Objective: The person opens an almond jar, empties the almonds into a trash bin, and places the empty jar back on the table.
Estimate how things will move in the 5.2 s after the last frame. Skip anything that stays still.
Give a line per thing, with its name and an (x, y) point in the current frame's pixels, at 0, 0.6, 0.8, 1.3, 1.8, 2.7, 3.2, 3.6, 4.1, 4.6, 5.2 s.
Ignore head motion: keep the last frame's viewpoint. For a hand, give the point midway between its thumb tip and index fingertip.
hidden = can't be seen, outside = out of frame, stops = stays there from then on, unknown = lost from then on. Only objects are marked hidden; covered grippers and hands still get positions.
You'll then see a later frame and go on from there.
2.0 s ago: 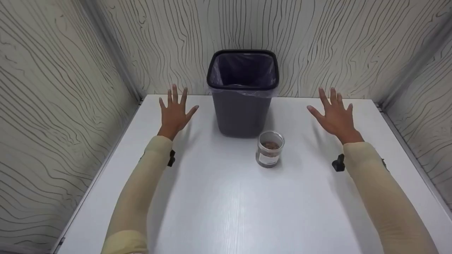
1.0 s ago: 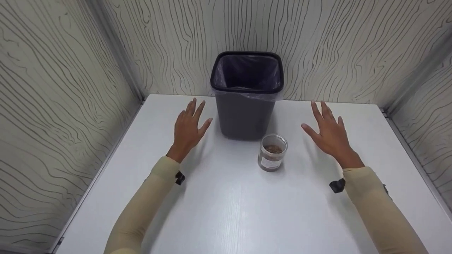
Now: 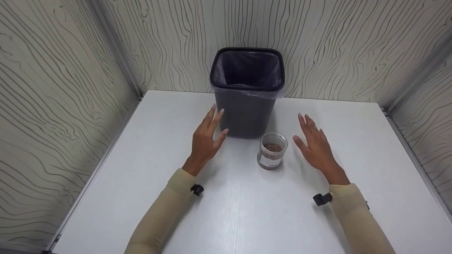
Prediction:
transparent round jar lid: (274, 142) (274, 142) (274, 142) (274, 142) (274, 142) (273, 143) (274, 143) (272, 143) (270, 141) (269, 140) (266, 137)
left hand: (230, 125) (250, 135) (255, 137) (268, 144) (273, 148) (277, 152) (278, 152) (277, 151) (277, 150) (278, 149) (275, 144)
right hand: (302, 133) (292, 142) (288, 147) (285, 153) (281, 156) (278, 157) (278, 157) (277, 156) (275, 156) (274, 155) (275, 151)

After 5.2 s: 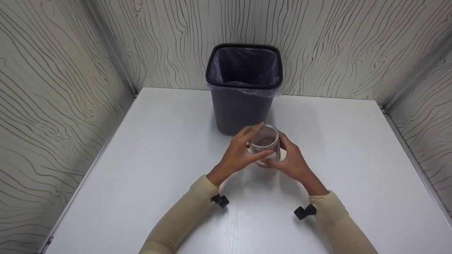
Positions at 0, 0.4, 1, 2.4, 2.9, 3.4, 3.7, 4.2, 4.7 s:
transparent round jar lid: (263, 135) (259, 132) (256, 129) stops
left hand: (272, 143) (267, 139) (264, 135) stops

